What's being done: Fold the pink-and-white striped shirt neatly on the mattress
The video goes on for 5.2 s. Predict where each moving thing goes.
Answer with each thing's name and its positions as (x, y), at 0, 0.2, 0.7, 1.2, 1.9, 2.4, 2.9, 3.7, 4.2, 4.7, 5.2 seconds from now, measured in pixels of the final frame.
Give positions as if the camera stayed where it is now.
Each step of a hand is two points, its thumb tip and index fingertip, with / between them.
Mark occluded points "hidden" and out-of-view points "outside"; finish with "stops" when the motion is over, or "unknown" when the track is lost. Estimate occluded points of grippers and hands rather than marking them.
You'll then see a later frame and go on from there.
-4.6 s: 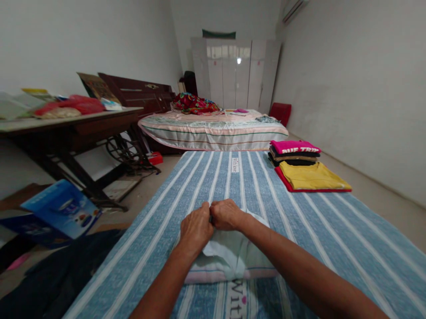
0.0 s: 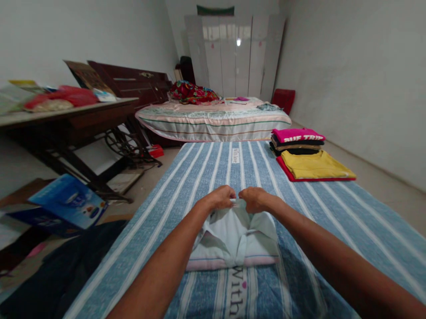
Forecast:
pink-and-white striped shirt: (232, 236) (232, 236) (236, 237) (238, 236) (238, 236) (241, 237) (242, 239) (242, 238) (241, 238) (234, 234) (234, 234)
left hand: (232, 207)/(233, 207) (235, 207)/(236, 205) (236, 205)/(242, 204) (239, 204)/(242, 203) (252, 209)/(254, 210) (261, 202)/(258, 209) (260, 211)/(259, 208) (261, 213)/(256, 201) (260, 210)/(253, 200) (254, 224)/(253, 207) (259, 216)/(255, 211)
right hand: (250, 209)/(242, 203) (249, 208)/(241, 202) (255, 212)/(249, 204) (254, 207)/(251, 207) (251, 201)/(251, 203) (261, 202)/(256, 202) (262, 211)/(262, 205) (263, 223)/(260, 216) (259, 227)/(259, 220) (273, 218)/(265, 210) (262, 214)/(257, 210)

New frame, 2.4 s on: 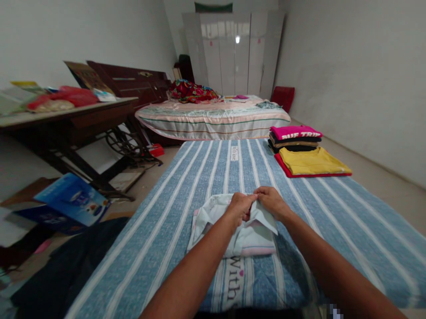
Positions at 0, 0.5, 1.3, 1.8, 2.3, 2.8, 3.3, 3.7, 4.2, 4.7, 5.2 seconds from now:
pink-and-white striped shirt: (238, 230) (239, 232) (239, 231) (238, 231) (231, 228) stops
left hand: (257, 197)/(254, 204) (256, 206)/(255, 202) (257, 207)/(253, 196) (256, 204)/(250, 195) (251, 218)/(249, 202) (255, 210)/(251, 205) (252, 215)/(256, 202) (255, 222)/(258, 202) (247, 219)/(244, 201) (245, 220)/(244, 198) (242, 217)/(248, 207)
right hand: (258, 197)/(253, 198) (258, 206)/(259, 200) (259, 216)/(256, 210) (255, 221)/(255, 214) (269, 212)/(261, 205) (258, 209)/(253, 204) (265, 210)/(260, 209) (264, 204)/(247, 200) (252, 206)/(251, 205) (245, 214)/(247, 215) (247, 215)/(246, 213)

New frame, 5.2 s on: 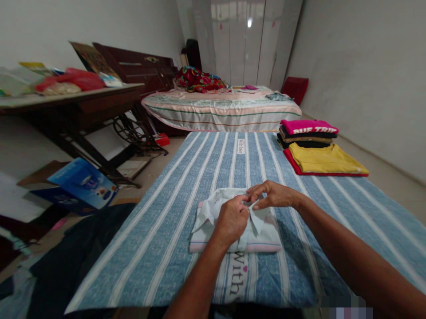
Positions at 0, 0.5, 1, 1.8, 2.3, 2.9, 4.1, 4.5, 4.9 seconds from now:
left hand: (248, 212)/(254, 202) (249, 211)/(250, 201) (243, 209)/(248, 202) (206, 226)/(220, 208) (227, 211)/(237, 205) (215, 235)/(224, 228) (233, 252)/(233, 238) (232, 260)/(234, 243) (199, 228)/(202, 220)
right hand: (253, 211)/(252, 208) (251, 210)/(251, 210) (249, 212)/(248, 209) (246, 211)/(249, 214) (244, 210)/(246, 214) (250, 211)/(250, 197) (250, 236)/(246, 231) (251, 243)/(244, 236) (259, 239)/(254, 229)

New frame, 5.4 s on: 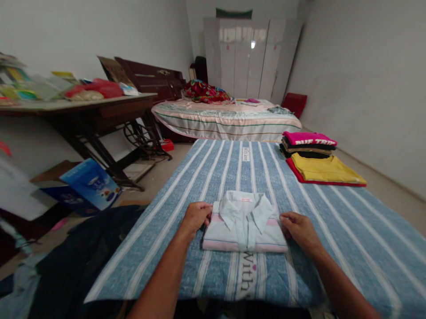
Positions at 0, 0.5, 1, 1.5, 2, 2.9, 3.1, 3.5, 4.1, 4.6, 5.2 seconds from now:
left hand: (214, 208)/(214, 212) (216, 204)/(215, 207) (218, 203)/(215, 206) (218, 204)/(215, 203) (219, 203)/(215, 202) (214, 211)/(211, 215) (216, 212)/(211, 215) (212, 210)/(208, 213) (213, 220)/(210, 221) (208, 219)/(208, 221) (213, 224)/(210, 227)
right hand: (279, 218)/(278, 222) (277, 214)/(276, 221) (273, 216)/(278, 224) (274, 215)/(278, 220) (276, 210)/(282, 215) (279, 220)/(283, 227) (277, 222)/(280, 224) (281, 222)/(283, 219) (282, 235)/(282, 231) (285, 235)/(286, 232) (284, 237)/(286, 234)

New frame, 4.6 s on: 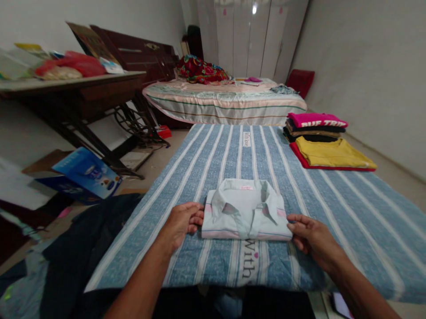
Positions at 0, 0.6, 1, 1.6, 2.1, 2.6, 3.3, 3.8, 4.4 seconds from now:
left hand: (206, 210)/(207, 211) (212, 214)/(209, 217) (213, 212)/(209, 216) (207, 208)/(203, 215) (209, 217)/(202, 221) (209, 204)/(208, 199) (209, 205)/(211, 197) stops
right hand: (288, 224)/(288, 221) (287, 226)/(288, 222) (287, 226)/(287, 222) (286, 228)/(290, 224) (288, 231)/(288, 220) (279, 201)/(282, 205) (274, 196)/(276, 193) (278, 194)/(277, 191) (285, 195)/(284, 193)

